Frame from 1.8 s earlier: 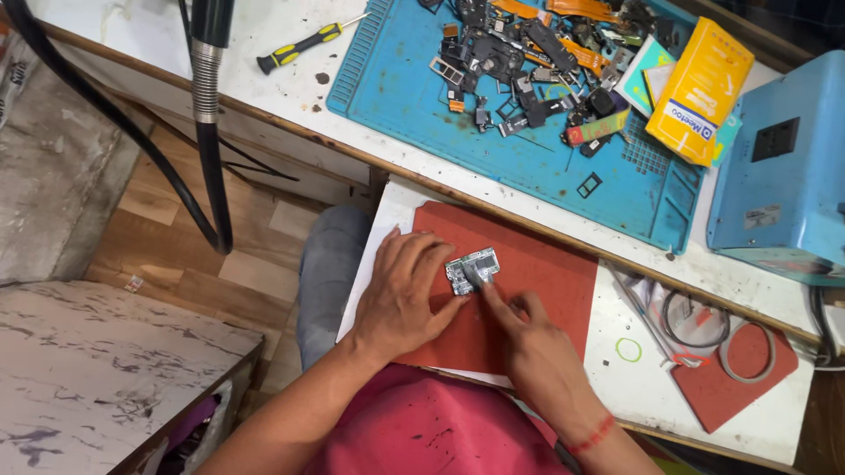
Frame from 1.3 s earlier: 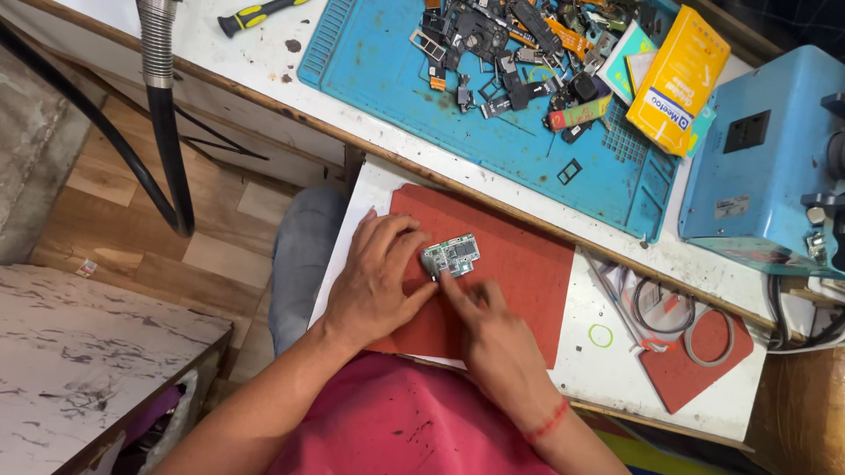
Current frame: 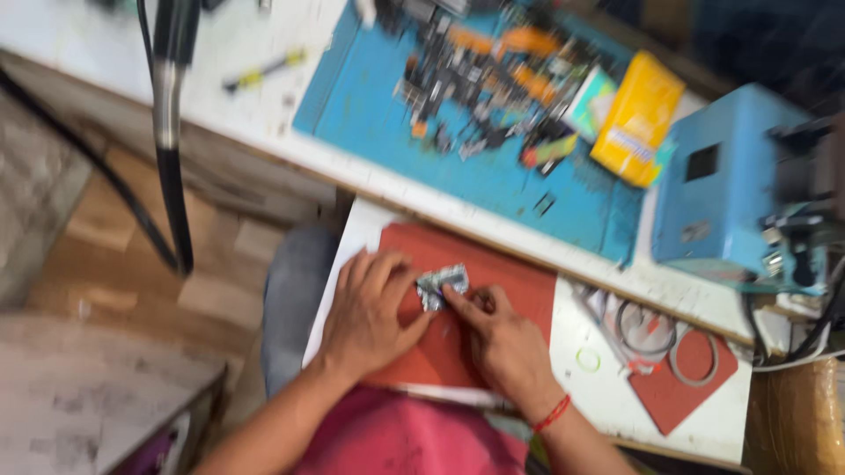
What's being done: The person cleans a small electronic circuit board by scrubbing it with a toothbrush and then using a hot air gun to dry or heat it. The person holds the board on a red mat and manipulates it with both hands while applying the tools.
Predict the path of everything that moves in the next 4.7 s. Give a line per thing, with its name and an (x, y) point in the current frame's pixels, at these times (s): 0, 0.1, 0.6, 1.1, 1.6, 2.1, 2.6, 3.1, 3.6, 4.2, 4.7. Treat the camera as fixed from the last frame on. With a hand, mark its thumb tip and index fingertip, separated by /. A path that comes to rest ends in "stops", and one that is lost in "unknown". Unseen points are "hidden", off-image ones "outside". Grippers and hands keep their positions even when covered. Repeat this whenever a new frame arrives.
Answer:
purple and teal toothbrush: (446, 294) (450, 292) (455, 290) (451, 296) (450, 289) (449, 288) (451, 293) (450, 290) (462, 270) (430, 299) (441, 302)
right hand: (465, 325)/(440, 290) (474, 328)/(450, 289) (484, 325)/(459, 277) (479, 328)/(454, 280) (480, 326)/(457, 279) (480, 326)/(454, 279) (492, 332)/(464, 283) (481, 327)/(455, 279) (485, 321)/(461, 273) (477, 320)/(440, 284) (477, 342)/(444, 291)

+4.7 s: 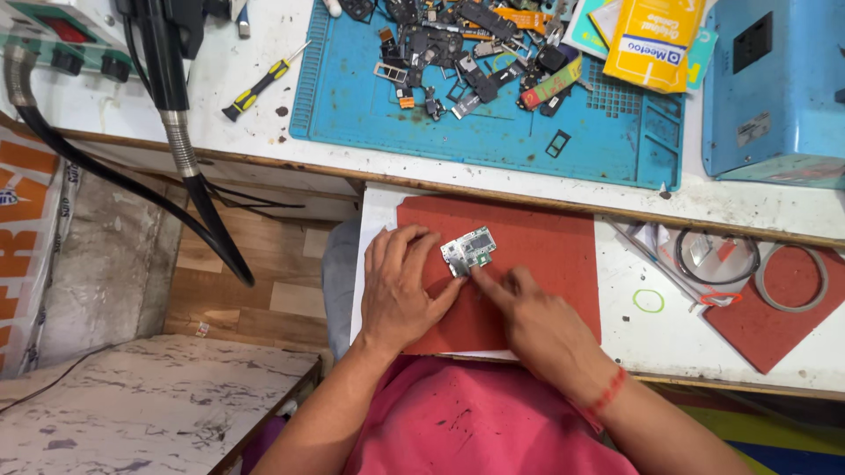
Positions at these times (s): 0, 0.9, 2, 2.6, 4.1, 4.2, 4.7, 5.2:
purple and teal toothbrush: (471, 273) (500, 260) (506, 263) (477, 271) (497, 257) (490, 267) (502, 256) (491, 267)
left hand: (457, 281)/(435, 235) (466, 286)/(444, 250) (466, 281)/(447, 249) stops
right hand: (515, 308)/(473, 261) (532, 300)/(504, 253) (525, 300)/(510, 253) (515, 308)/(486, 265) (523, 297)/(499, 251) (522, 306)/(494, 259) (525, 301)/(498, 253) (528, 307)/(501, 257)

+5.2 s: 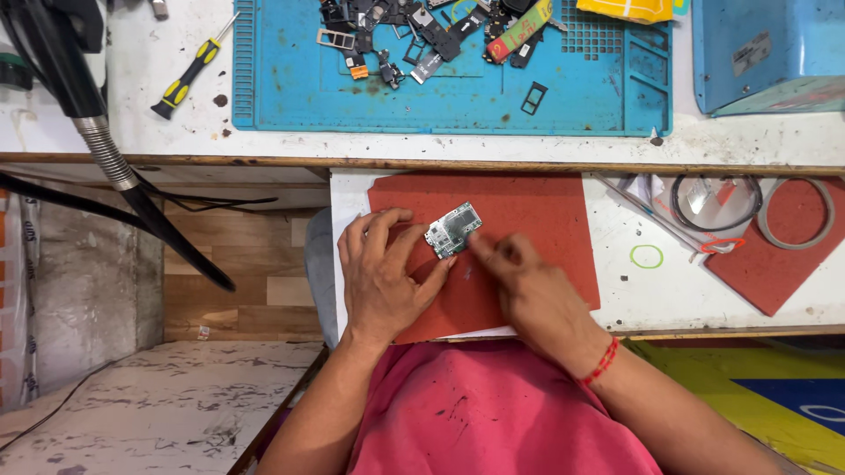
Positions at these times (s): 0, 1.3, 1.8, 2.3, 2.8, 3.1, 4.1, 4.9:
small green circuit board: (453, 230) (440, 234) (440, 234) (440, 234) (440, 234) (440, 234) (449, 241) (453, 264)
purple and teal toothbrush: (470, 240) (530, 221) (586, 169) (613, 208) stops
black hot air gun with hose: (59, 53) (26, 6) (406, 274) (424, 266) (364, 319) (340, 294) (332, 290) (353, 296)
left hand: (447, 260)/(424, 228) (89, 88)/(105, 110) (347, 301)/(294, 263) (407, 371)/(325, 354) (389, 290)/(416, 261) (364, 257)/(382, 239) (370, 263)/(380, 244) (398, 265)/(404, 256)
right hand: (514, 278)/(478, 228) (549, 263)/(552, 237) (600, 259)/(604, 193) (442, 297)/(451, 240) (522, 206)/(453, 216) (496, 219)/(470, 190) (481, 238)/(459, 209) (481, 242)/(462, 222)

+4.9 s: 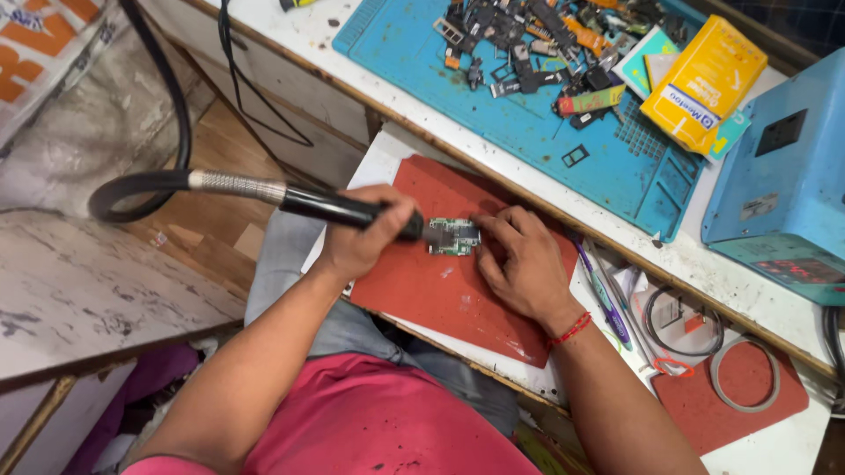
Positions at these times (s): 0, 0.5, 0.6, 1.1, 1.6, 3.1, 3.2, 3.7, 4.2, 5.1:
small green circuit board: (454, 236) (458, 233) (458, 229) (456, 220) (451, 219) (451, 226) (450, 227) (452, 223) (448, 223) (445, 220)
black hot air gun with hose: (357, 214) (350, 214) (357, 218) (354, 203) (348, 204) (351, 232) (352, 229) stops
left hand: (408, 211)/(414, 215) (401, 205)/(408, 208) (405, 209)/(412, 208) (404, 202)/(409, 196) (400, 198)/(401, 192) (398, 217)/(400, 208) (403, 220)/(403, 210) (405, 223)/(403, 213) (412, 225)/(407, 208) (413, 219)/(404, 200)

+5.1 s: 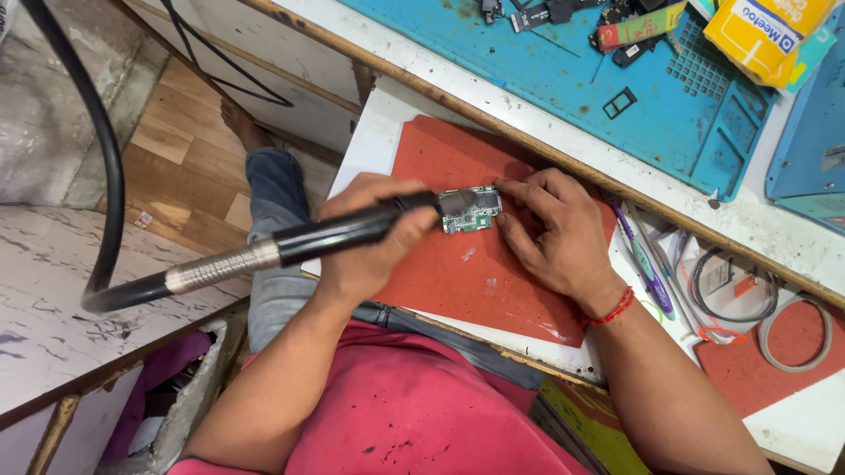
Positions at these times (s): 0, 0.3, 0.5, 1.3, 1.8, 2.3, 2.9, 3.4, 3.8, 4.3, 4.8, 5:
black hot air gun with hose: (363, 227) (366, 233) (369, 233) (349, 221) (368, 231) (376, 242) (361, 227) (374, 242) (372, 237) (367, 232) (362, 225) (369, 237)
left hand: (432, 213)/(417, 187) (428, 222)/(418, 196) (426, 219)/(416, 193) (416, 213)/(410, 191) (428, 217)/(419, 194) (438, 231)/(426, 202) (429, 214)/(417, 191) (436, 227)/(421, 202) (430, 222)/(418, 199) (432, 225)/(422, 202) (427, 217)/(418, 197) (431, 226)/(422, 203)

